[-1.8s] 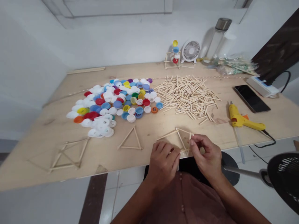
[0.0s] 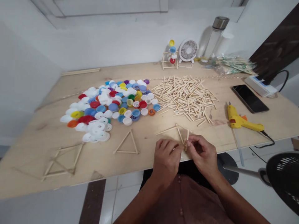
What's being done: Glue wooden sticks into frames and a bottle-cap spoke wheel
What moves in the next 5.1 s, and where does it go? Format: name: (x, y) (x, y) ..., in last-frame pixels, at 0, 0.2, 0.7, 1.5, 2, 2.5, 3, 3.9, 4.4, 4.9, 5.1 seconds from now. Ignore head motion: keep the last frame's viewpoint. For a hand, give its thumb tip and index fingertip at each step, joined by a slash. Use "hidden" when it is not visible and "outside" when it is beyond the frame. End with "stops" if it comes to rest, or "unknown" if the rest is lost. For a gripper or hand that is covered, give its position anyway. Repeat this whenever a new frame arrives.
left hand: (180, 150)/(185, 150) (181, 150)/(186, 149) (181, 150)/(185, 150) (174, 131)/(176, 128) (176, 131)/(177, 128) (171, 131)/(175, 126) (159, 134)/(164, 131) (158, 154)/(163, 148) (161, 159)/(167, 155) (113, 158)/(115, 151) (114, 155)/(114, 148)
right hand: (188, 142)/(186, 142) (188, 143)/(186, 142) (188, 143)/(186, 142) (188, 143)/(185, 143) (187, 143)/(185, 143) (188, 143)/(185, 142) (188, 144)/(185, 143) (203, 141)/(200, 138) (210, 124)/(207, 124) (212, 135)/(211, 134) (212, 141)/(210, 137)

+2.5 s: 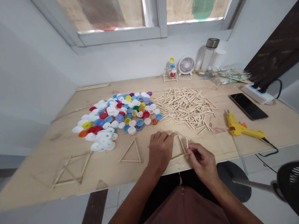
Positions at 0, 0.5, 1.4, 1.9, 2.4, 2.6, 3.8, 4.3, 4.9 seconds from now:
wooden stick triangle: (132, 154) (132, 154) (132, 154) (132, 154) (132, 154) (133, 154) (151, 155) (150, 154) (153, 152)
left hand: (172, 139)/(176, 134) (161, 142)/(165, 139) (160, 162)/(164, 156) (163, 166)/(169, 163) (118, 166)/(120, 159) (119, 163)/(119, 157) (137, 158)/(139, 158) (138, 160)/(138, 155) (155, 162)/(157, 156)
right hand: (189, 151)/(186, 150) (189, 152)/(186, 151) (202, 148)/(200, 146) (210, 131)/(207, 131) (211, 142)/(211, 141) (211, 148)/(209, 145) (198, 163)/(193, 160) (212, 150)/(208, 145) (212, 140)/(207, 137)

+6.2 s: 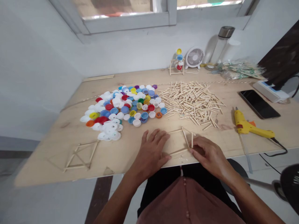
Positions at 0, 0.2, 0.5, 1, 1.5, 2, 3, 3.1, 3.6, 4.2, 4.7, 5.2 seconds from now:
wooden stick triangle: (161, 147) (161, 147) (159, 147) (155, 147) (155, 146) (155, 148) (161, 146) (161, 146) (160, 145) (155, 145) stops
yellow hot glue gun: (245, 126) (245, 126) (245, 126) (245, 126) (245, 126) (245, 126) (245, 126) (245, 126) (245, 126) (245, 125) (248, 126) (220, 169)
left hand: (168, 155)/(170, 138) (167, 153)/(170, 138) (164, 153)/(166, 136) (142, 152)/(143, 144) (142, 150)/(143, 151) (141, 151)/(142, 152) (149, 148)/(151, 149) (150, 147)/(152, 149) (147, 146)/(148, 146) (144, 146)/(142, 146) (147, 147)/(144, 143) (145, 149)/(147, 147)
right hand: (191, 149)/(189, 148) (191, 149)/(190, 149) (191, 149)/(190, 148) (191, 148)/(190, 149) (191, 147)/(193, 152) (192, 146)/(194, 151) (193, 147)/(192, 150) (193, 147)/(192, 150) (196, 144)/(195, 148) (251, 131)/(248, 123) (256, 133)/(253, 122) (207, 178)/(202, 161)

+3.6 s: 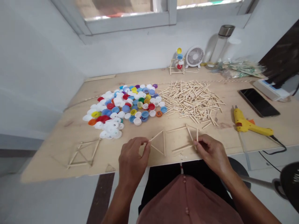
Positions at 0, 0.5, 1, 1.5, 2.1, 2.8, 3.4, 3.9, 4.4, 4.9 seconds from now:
wooden stick triangle: (159, 142) (155, 143) (155, 144) (154, 144) (152, 145) (153, 145) stops
yellow hot glue gun: (244, 124) (243, 123) (247, 124) (216, 166) (183, 165) stops
left hand: (146, 144)/(147, 144) (143, 144)/(141, 144) (146, 144)/(143, 141) (145, 147)/(147, 145) (145, 146)/(150, 144) (149, 144)/(154, 144) (150, 145)/(155, 145) stops
right hand: (194, 142)/(194, 145) (249, 129)/(247, 121) (255, 131)/(251, 120) (205, 175)/(200, 158) (184, 174)/(185, 176) (182, 172)/(185, 176) (183, 172)/(184, 175) (184, 173)/(187, 176) (184, 171)/(188, 175) (183, 171)/(185, 175)

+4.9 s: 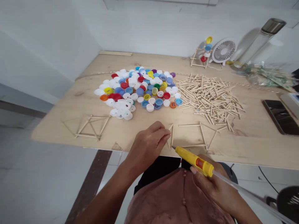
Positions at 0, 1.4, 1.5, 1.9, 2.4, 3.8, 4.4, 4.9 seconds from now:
wooden stick triangle: (170, 136) (170, 137) (170, 137) (169, 137) (167, 143) stops
yellow hot glue gun: (194, 161) (194, 162) (195, 160) (198, 161) (194, 152) (189, 145) stops
left hand: (167, 135)/(171, 137) (168, 135)/(171, 138) (168, 135)/(171, 138) (167, 135)/(171, 138) (165, 144)/(169, 146) stops
right hand: (193, 168)/(194, 172) (193, 169)/(199, 176) (193, 168)/(199, 174) (197, 169)/(200, 174) (193, 160)/(190, 159) (187, 153)/(188, 153) (188, 152)/(188, 154) (188, 152)/(188, 151)

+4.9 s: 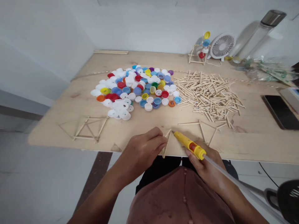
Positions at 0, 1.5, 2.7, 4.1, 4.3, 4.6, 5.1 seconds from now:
wooden stick triangle: (166, 141) (168, 139) (174, 132) stops
yellow hot glue gun: (189, 144) (279, 147) (265, 131) stops
left hand: (163, 143)/(167, 145) (164, 139)/(168, 141) (163, 132)/(167, 133) (169, 133)/(174, 134) (170, 133)/(174, 134) stops
right hand: (188, 151)/(188, 149) (262, 145)/(264, 136) (255, 144)/(253, 131) (207, 139)/(209, 150) (206, 138)/(209, 149) (206, 139)/(207, 149) (204, 140)/(205, 148)

